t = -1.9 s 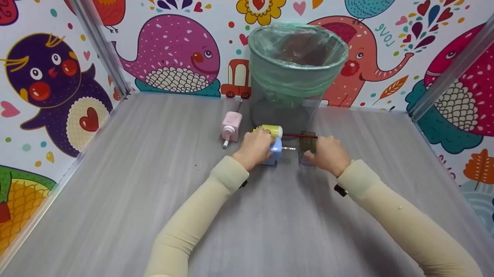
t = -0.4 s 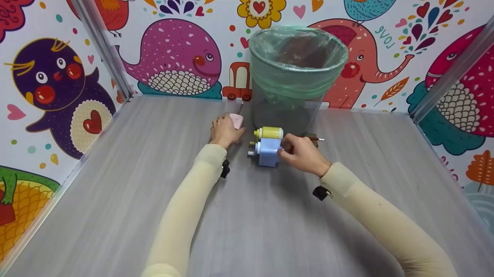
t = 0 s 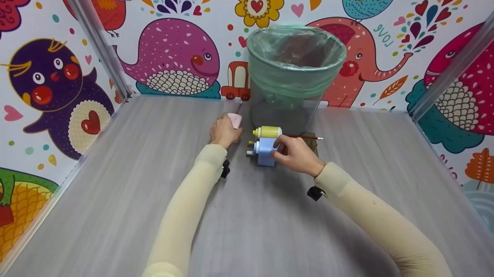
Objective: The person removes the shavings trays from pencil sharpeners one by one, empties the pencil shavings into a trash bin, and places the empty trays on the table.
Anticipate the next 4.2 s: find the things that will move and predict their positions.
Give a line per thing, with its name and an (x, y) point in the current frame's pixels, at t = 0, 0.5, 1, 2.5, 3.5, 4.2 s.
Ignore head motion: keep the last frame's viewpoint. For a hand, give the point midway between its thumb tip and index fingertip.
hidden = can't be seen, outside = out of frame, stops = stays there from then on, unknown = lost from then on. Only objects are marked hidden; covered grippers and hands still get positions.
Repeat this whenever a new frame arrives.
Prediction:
pink pencil sharpener with pencil inserted: (233, 125) (233, 128) (239, 135) (270, 163) (270, 167) (270, 167)
left hand: (235, 126) (235, 127) (238, 133) (274, 164) (272, 169) (271, 168)
right hand: (272, 155) (274, 159) (276, 160) (282, 194) (278, 203) (281, 191)

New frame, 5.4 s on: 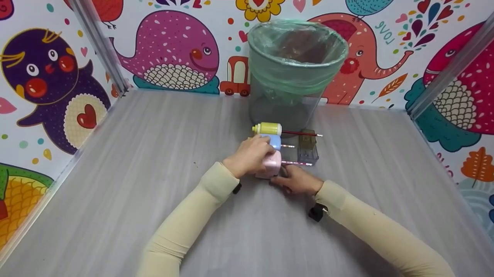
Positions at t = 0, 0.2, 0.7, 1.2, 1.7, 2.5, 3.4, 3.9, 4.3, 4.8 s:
clear pink shavings tray: (281, 173) (281, 173) (282, 173) (284, 172) (289, 173) (306, 170) (326, 158) (327, 132) (323, 108) (323, 66)
right hand: (270, 179) (271, 179) (273, 181) (277, 178) (286, 177) (310, 174) (330, 164) (329, 140) (327, 113) (330, 72)

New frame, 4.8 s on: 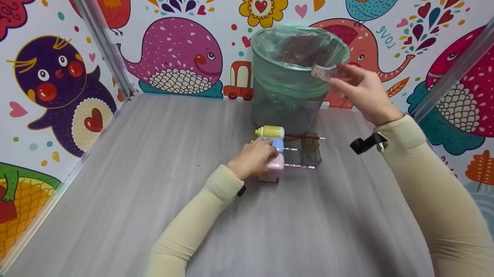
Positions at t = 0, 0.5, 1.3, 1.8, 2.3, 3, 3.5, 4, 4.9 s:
clear pink shavings tray: (325, 70) (332, 48) (320, 45) (311, 45) (309, 44) (313, 46) (329, 50) (352, 70) (333, 164)
right hand: (331, 76) (334, 51) (327, 45) (317, 47) (315, 52) (319, 52) (330, 53) (348, 73) (332, 170)

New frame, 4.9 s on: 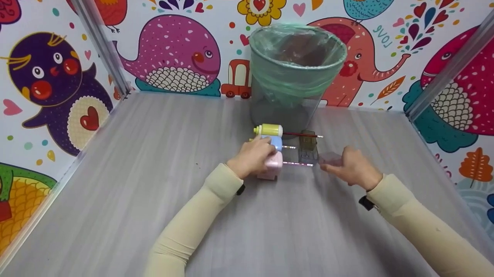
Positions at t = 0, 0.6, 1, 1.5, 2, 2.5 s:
clear pink shavings tray: (331, 162) (313, 174) stops
right hand: (330, 167) (315, 186) (309, 188) (308, 187) (315, 176) (309, 142)

